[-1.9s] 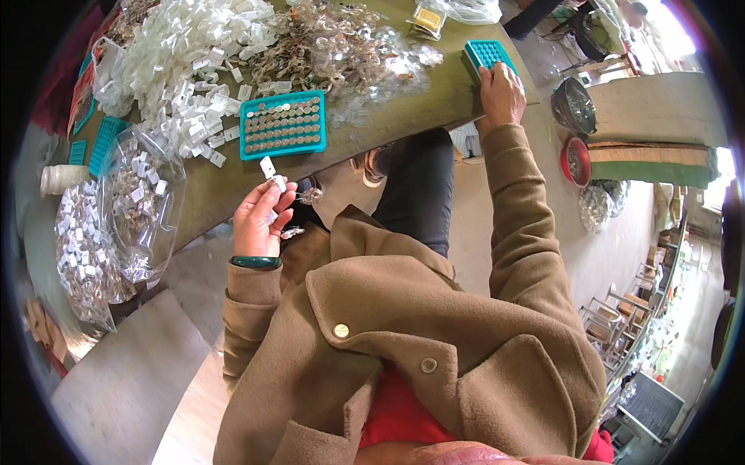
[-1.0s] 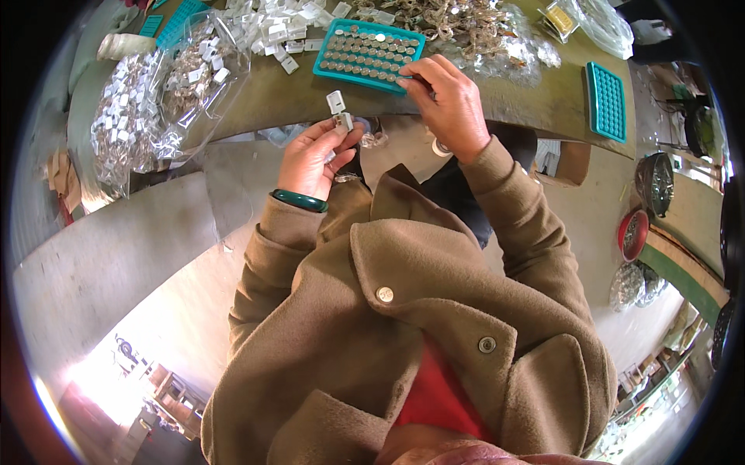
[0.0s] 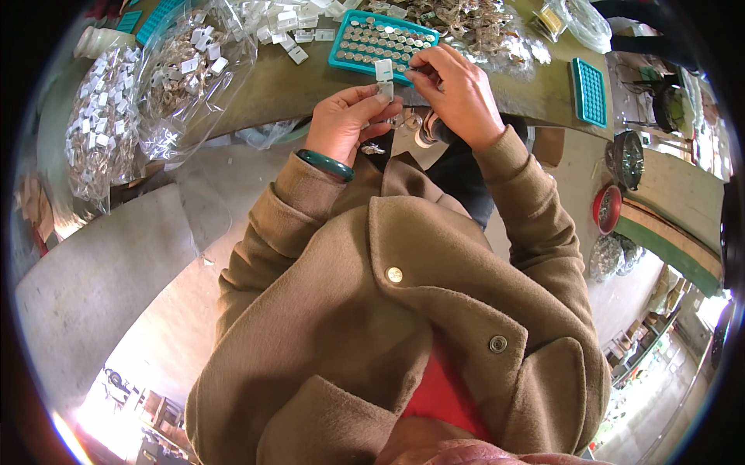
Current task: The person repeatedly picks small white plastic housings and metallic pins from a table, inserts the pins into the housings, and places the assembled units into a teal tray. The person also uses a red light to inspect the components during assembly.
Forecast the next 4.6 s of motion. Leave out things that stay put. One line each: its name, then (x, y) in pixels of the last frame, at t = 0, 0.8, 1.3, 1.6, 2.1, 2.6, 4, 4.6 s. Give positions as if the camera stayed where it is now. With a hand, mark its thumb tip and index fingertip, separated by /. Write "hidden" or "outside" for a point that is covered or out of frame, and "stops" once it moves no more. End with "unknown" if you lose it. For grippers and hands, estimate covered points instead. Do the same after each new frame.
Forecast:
white plastic housings with LED strings: (385, 87) (377, 92) (374, 84) (376, 89) (376, 94) (384, 97) (407, 124) (407, 119)
left hand: (381, 94)/(386, 89) (370, 98)/(376, 97) (368, 94)/(375, 90) (373, 100)/(380, 92) (374, 107)/(376, 92) (369, 102)/(380, 99) (400, 121)/(412, 121) (395, 109)/(413, 114)
right hand: (414, 77)/(418, 65) (408, 87)/(405, 78) (406, 71)/(408, 63) (391, 92)/(393, 82) (388, 102)/(391, 94) (385, 87)/(374, 94) (457, 116)/(466, 94) (454, 110)/(450, 104)

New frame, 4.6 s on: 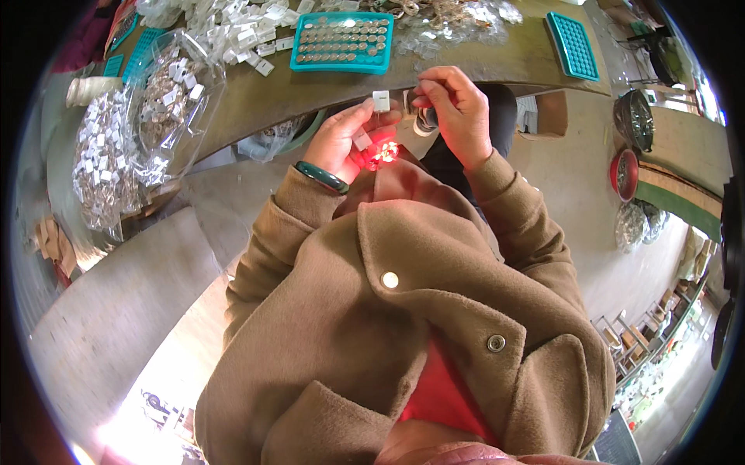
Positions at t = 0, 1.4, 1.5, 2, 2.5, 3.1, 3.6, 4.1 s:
white plastic housings with LED strings: (380, 107) (337, 90) (335, 88) (174, 71) hidden hidden hidden hidden
coiled LED wire string: hidden hidden hidden hidden outside (307, 74) (315, 113) (334, 86)
left hand: (364, 99)/(386, 101) (334, 86)/(341, 98) (331, 84)/(340, 93) (176, 74)/(172, 68) (237, 50)/(243, 33) (284, 49)/(302, 44) (313, 74)/(327, 78) (331, 86)/(329, 81)
right hand: (426, 88)/(420, 83) (353, 87)/(346, 77) (355, 84)/(347, 73) outside outside (331, 51)/(327, 46) (343, 55)/(332, 39) (339, 73)/(339, 66)

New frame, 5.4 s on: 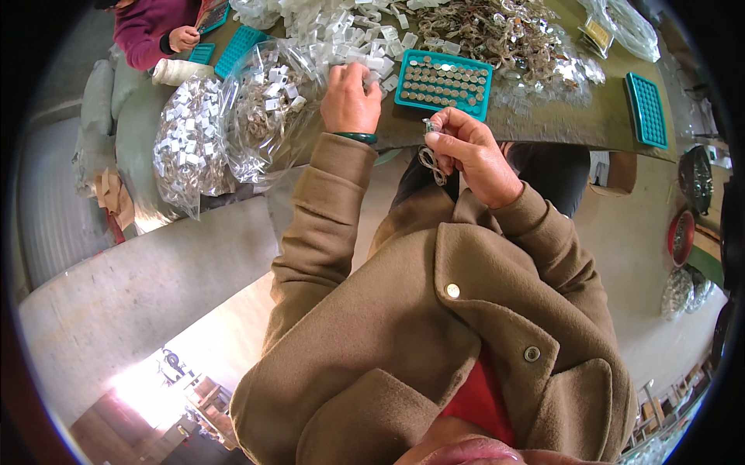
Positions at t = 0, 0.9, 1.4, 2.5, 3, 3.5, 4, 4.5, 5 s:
coiled LED wire string: (432, 157) (424, 153) (440, 164) hidden hidden hidden hidden hidden (460, 158)
white hinged plastic housing: (368, 81) (387, 92) (405, 100) (396, 90) (407, 91) (414, 101) (393, 114) (395, 117) (430, 127)
left hand: (374, 81)/(365, 70) (385, 113)/(386, 95) (402, 123)/(401, 102) (396, 115)/(395, 94) (398, 114)/(398, 93) (410, 117)/(410, 106) (388, 120)/(398, 110) (383, 125)/(403, 112) (430, 140)/(438, 138)
right hand: (429, 136)/(436, 132) (413, 109)/(414, 112) (425, 117)/(425, 120) (413, 120)/(407, 97) (418, 118)/(411, 102) (423, 124)/(422, 120) (423, 129)/(425, 120) (423, 135)/(425, 130) (494, 100)/(493, 92)

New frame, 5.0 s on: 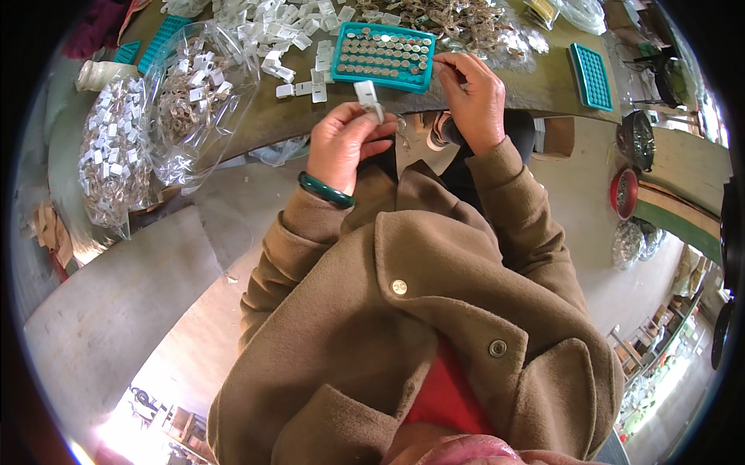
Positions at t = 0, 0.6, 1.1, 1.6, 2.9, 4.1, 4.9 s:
coiled LED wire string: (404, 130) (404, 134) (403, 128) hidden (392, 140) (408, 149) (425, 141)
white hinged plastic housing: (369, 100) (383, 98) (375, 89) (387, 95) (379, 90) (397, 105) (418, 111)
left hand: (371, 114)/(379, 111) (383, 111)/(391, 106) (375, 106)/(383, 97) (383, 116)/(387, 100) (376, 109)/(381, 99) (377, 113)/(394, 108) (398, 102)/(416, 116)
right hand: (438, 68)/(437, 61) (423, 72)/(420, 60) (416, 75)/(415, 63) (399, 114)/(398, 104) (393, 99)/(390, 86) (398, 100)/(385, 112) (421, 127)/(413, 98)

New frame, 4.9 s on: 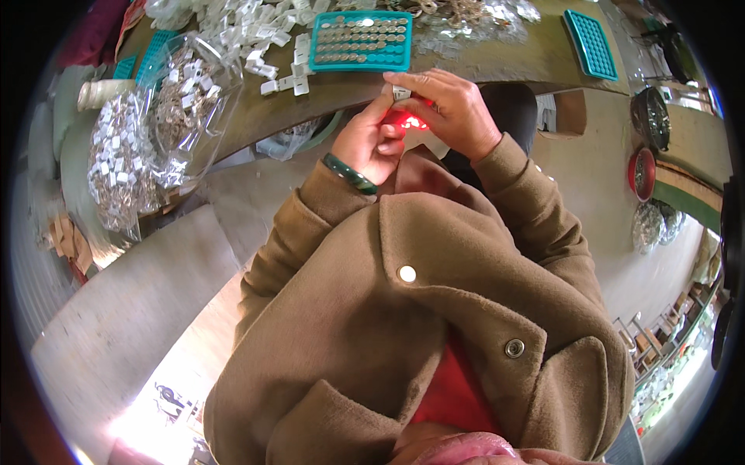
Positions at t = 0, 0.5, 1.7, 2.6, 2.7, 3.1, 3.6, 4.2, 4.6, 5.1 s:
coiled LED wire string: (411, 122) (427, 142) (402, 162) (389, 156) (387, 156) (382, 155) (378, 128) (385, 128) (375, 90) (355, 130)
white hinged plastic housing: (400, 92) (417, 116) (418, 117) (402, 101) (402, 100) (391, 93) (387, 71) hidden hidden hidden
coiled LED wire string: hidden hidden hidden hidden hidden hidden hidden outside (359, 26) (352, 56)
left hand: (379, 85)/(400, 98) (414, 112)/(422, 120) (417, 115)/(428, 119) (384, 94)/(404, 103) (383, 93)/(402, 103) (385, 91)/(394, 99) (377, 70)/(390, 77) (370, 62)/(376, 68) (332, 31)/(347, 23) (347, 58)/(364, 58)
right hand: (404, 108)/(391, 79) (425, 132)/(421, 105) (465, 89)/(459, 74) (422, 98)/(418, 93) (418, 98)/(416, 94) (410, 96)/(406, 86) (409, 70)/(402, 61) outside outside/(371, 7) (364, 29)/(348, 22)

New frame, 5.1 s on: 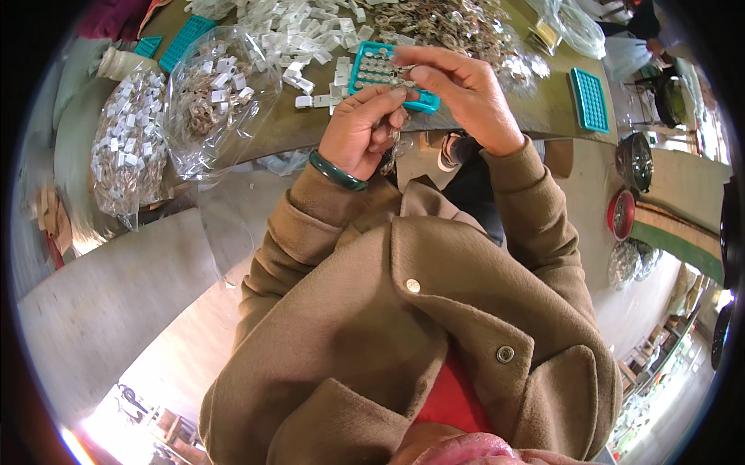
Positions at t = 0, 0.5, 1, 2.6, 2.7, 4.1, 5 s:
coiled LED wire string: (390, 158) (396, 173) hidden (363, 164) (363, 164) (385, 190) (390, 177)
coiled LED wire string: (400, 91) (401, 120) (408, 122) (390, 151) (391, 150) (414, 128) (427, 140)
white hinged plastic housing: (312, 101) (312, 101) (312, 101) (370, 97) (370, 96) (372, 115) (399, 111)
left hand: (395, 92)/(408, 95) (395, 111)/(402, 114) (399, 135)/(397, 131) (363, 115)/(360, 96) (364, 115)/(362, 95) (361, 116)/(374, 115) (397, 125)/(403, 120)
right hand: (418, 70)/(403, 59) (427, 100)/(425, 92) (413, 122)/(412, 122) (381, 119)/(381, 123) (381, 118)/(381, 122) (405, 136)/(409, 123) (434, 82)/(434, 71)

